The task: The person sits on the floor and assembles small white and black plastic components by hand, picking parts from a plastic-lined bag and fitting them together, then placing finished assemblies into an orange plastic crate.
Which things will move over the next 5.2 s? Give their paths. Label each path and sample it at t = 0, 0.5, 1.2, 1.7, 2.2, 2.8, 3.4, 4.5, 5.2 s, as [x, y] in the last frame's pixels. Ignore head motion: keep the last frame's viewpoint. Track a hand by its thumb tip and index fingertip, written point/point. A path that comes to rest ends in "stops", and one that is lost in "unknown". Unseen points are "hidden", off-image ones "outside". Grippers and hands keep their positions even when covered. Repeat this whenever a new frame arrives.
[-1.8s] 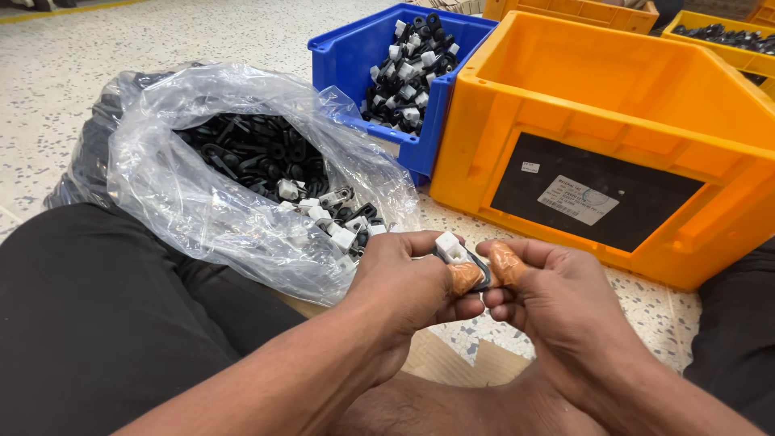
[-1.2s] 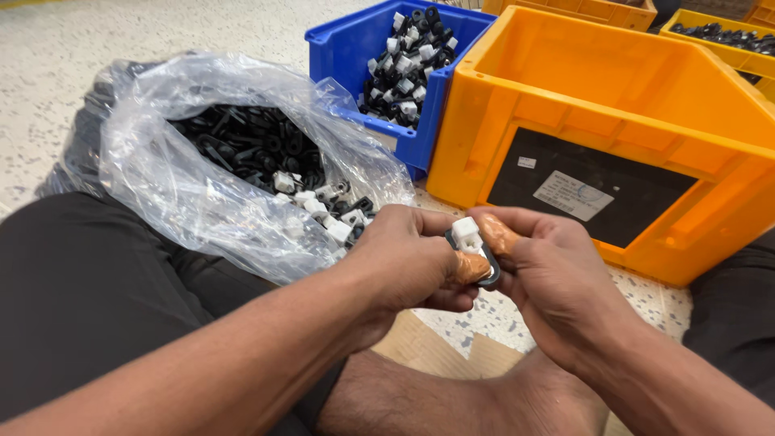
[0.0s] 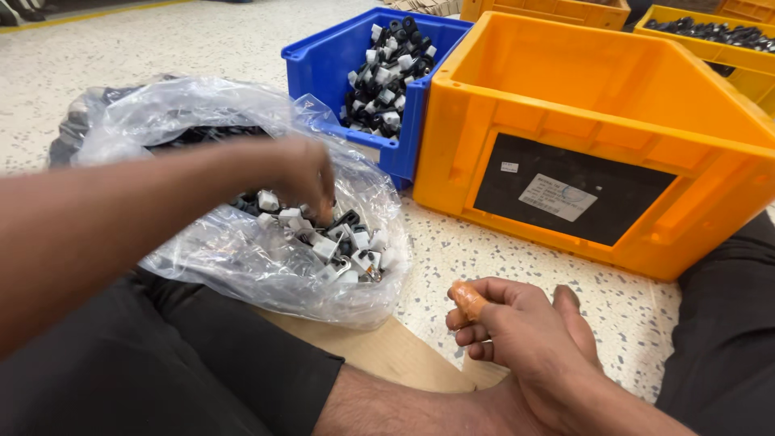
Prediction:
white plastic clip with metal tab: hidden hidden hidden hidden [354, 187] [468, 277] [454, 265] [477, 273] [471, 221]
black oval rubber piece: hidden hidden hidden hidden [374, 191] [385, 239] [421, 251] [474, 241] [458, 259]
left hand: [323, 216]/[324, 201] [339, 196]/[337, 192] [346, 215]/[347, 200] [341, 225]/[342, 218] [339, 157]/[346, 173] [399, 250]/[381, 246] [427, 265]/[421, 259] [473, 243]/[463, 222] [454, 233]/[462, 227]
right hand: [466, 297]/[450, 309] [445, 304]/[437, 322] [443, 306]/[437, 316] [440, 300]/[433, 314] [463, 245]/[446, 260] [485, 257]/[464, 270] [452, 288]/[445, 256] [494, 258]/[459, 249] [483, 253]/[471, 235]

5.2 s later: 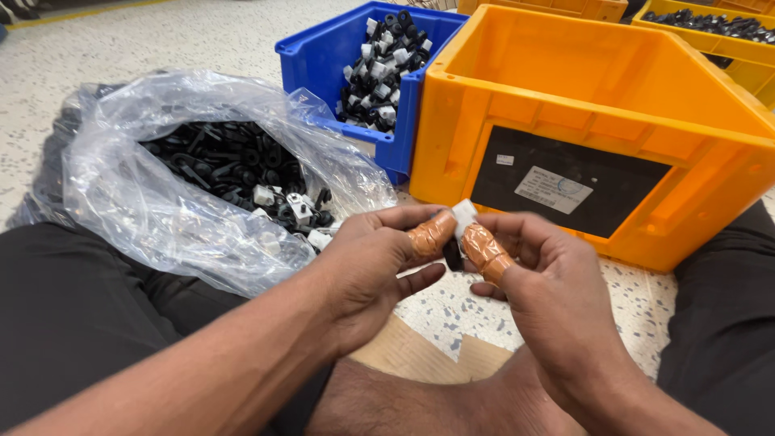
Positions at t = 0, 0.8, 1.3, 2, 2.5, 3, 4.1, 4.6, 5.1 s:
white plastic clip with metal tab: [464, 217] [485, 236] [489, 258] [459, 210] [453, 221] [479, 238] [408, 192] hidden hidden
black oval rubber piece: [453, 252] [480, 259] [481, 276] [467, 229] [472, 261] [498, 271] [401, 216] hidden hidden
left hand: [448, 228]/[456, 223] [468, 207]/[482, 223] [466, 226]/[483, 234] [450, 199]/[455, 211] [458, 241]/[487, 244] [492, 259]/[505, 263] [427, 216]/[423, 206] [342, 210]/[345, 199] [340, 242]/[363, 218]
right hand: [475, 246]/[464, 230] [508, 224]/[491, 216] [500, 197]/[480, 199] [497, 229]/[477, 225] [489, 242]/[475, 248] [504, 226]/[485, 233] [529, 257]/[491, 279] [486, 283]/[465, 303] [470, 292]/[458, 316]

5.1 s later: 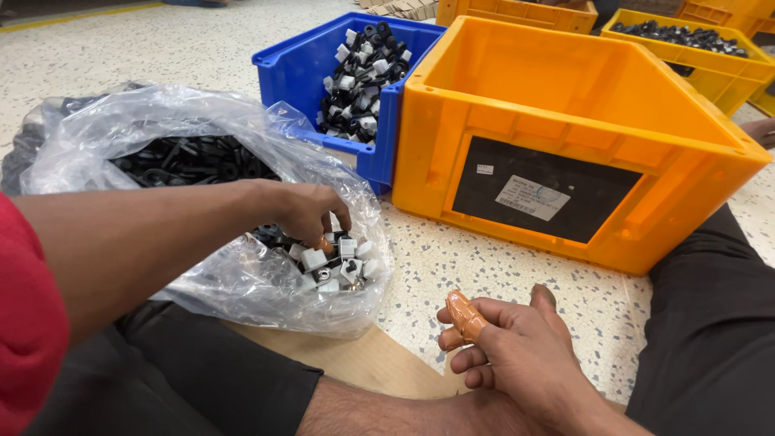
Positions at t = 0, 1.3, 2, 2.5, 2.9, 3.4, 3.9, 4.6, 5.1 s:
white plastic clip with metal tab: hidden [330, 238] [349, 283] [419, 262] [420, 249] [447, 264] [447, 264] [454, 303] [472, 254]
black oval rubber piece: hidden [358, 202] [367, 242] [366, 258] [398, 278] [393, 259] [407, 249] [452, 275] [454, 291]
left hand: [324, 254]/[347, 229] [323, 204]/[327, 193] [351, 234]/[363, 245] [351, 253]/[355, 258] [382, 260]/[395, 269] [398, 289]/[410, 276] [416, 277]/[421, 264] [450, 270]/[437, 250] [454, 261]/[444, 267]
right hand: [456, 302]/[445, 326] [389, 244]/[384, 224] [346, 296]/[350, 264] [429, 271]/[429, 252] [425, 275]/[417, 253] [450, 281]/[453, 254] [451, 289]/[456, 255] [471, 292]/[453, 279] [498, 295]/[479, 255]

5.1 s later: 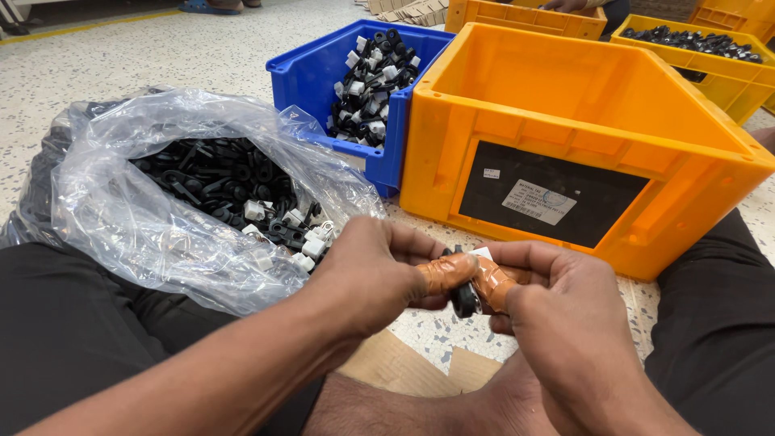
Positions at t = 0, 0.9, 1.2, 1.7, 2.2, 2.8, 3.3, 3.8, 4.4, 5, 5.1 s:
white plastic clip with metal tab: [481, 258] [444, 284] [461, 287] [486, 300] [464, 313] [438, 255] [422, 249] [443, 258] [396, 208] hidden hidden
black oval rubber piece: [463, 294] [448, 307] [457, 308] [473, 320] [452, 324] [423, 263] [444, 273] [472, 287] [404, 228] hidden hidden
left hand: [463, 264]/[452, 270] [428, 260]/[438, 275] [447, 249]/[442, 272] [458, 263]/[462, 270] [446, 275]/[466, 288] [427, 244]/[436, 259] [443, 272]/[457, 250] [466, 285]/[482, 279] [411, 239]/[407, 238] [325, 257]/[323, 226] [319, 263]/[336, 230]
right hand: [507, 299]/[488, 259] [468, 263]/[451, 269] [482, 272]/[463, 259] [484, 242]/[468, 240] [470, 248]/[451, 247] [472, 259]/[455, 258] [460, 260]/[454, 263] [473, 241]/[459, 237] [483, 261]/[460, 264] [433, 321]/[428, 331] [432, 326]/[428, 327]

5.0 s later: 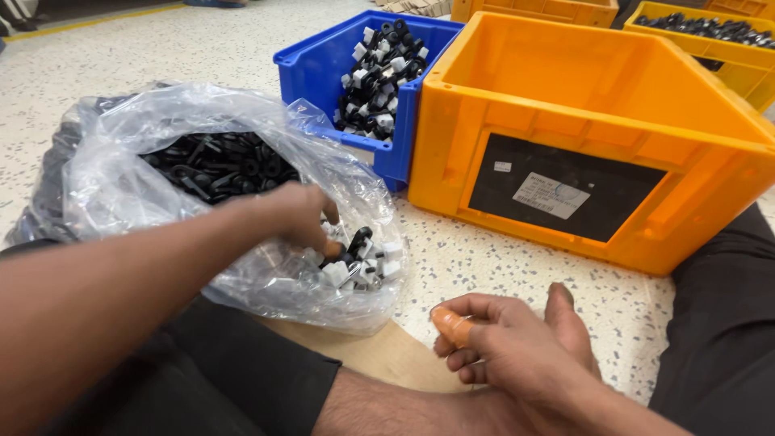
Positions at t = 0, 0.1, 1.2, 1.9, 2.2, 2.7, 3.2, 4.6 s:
white plastic clip with metal tab: hidden hidden [425, 268] [463, 243] [475, 239] [474, 257] [464, 294] [459, 264]
black oval rubber piece: hidden hidden [409, 244] [428, 247] [420, 227] [446, 238] [460, 263] [451, 291]
left hand: [334, 252]/[332, 222] [328, 258]/[344, 226] [405, 255]/[408, 255] [419, 240]/[420, 249] [433, 255]/[437, 235] [448, 244]/[460, 251] [457, 263]/[439, 248] [448, 243]/[470, 255]
right hand: [444, 317]/[439, 327] [443, 322]/[439, 323] [432, 292]/[434, 261] [460, 269]/[459, 237] [476, 269]/[479, 241] [477, 277]/[472, 250] [474, 285]/[454, 275] [502, 245]/[476, 247]

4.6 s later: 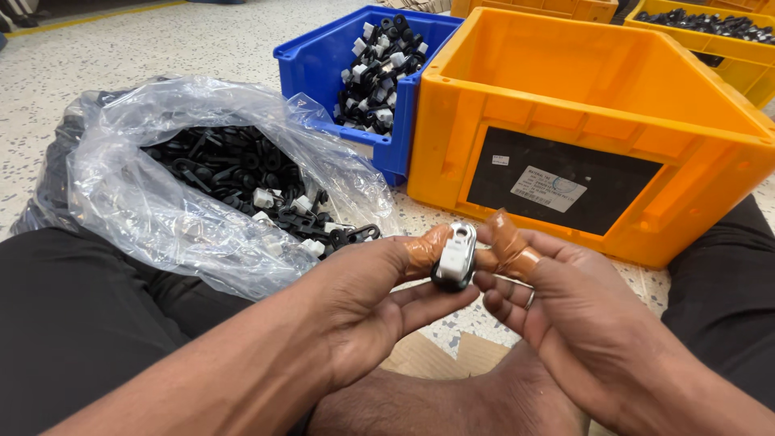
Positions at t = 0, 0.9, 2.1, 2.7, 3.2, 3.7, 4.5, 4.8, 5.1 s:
white plastic clip with metal tab: [457, 253] [493, 250] [450, 238] [441, 230] [454, 236] [455, 233] [423, 219] outside hidden
black oval rubber piece: [449, 280] [483, 274] [428, 241] [474, 252] [480, 278] [479, 267] [430, 240] outside hidden
left hand: [446, 233]/[468, 244] [459, 227]/[473, 234] [462, 240]/[460, 241] [456, 252]/[481, 245] [475, 254]/[498, 263] [460, 251]/[479, 258] [452, 231]/[452, 235] [293, 206]/[294, 199] [329, 241]/[353, 216]
right hand: [500, 236]/[474, 238] [501, 232]/[487, 223] [487, 244]/[462, 238] [494, 248]/[475, 237] [481, 255]/[469, 237] [468, 211]/[454, 218] [455, 223]/[434, 233] outside/[442, 17] [456, 238]/[452, 251]

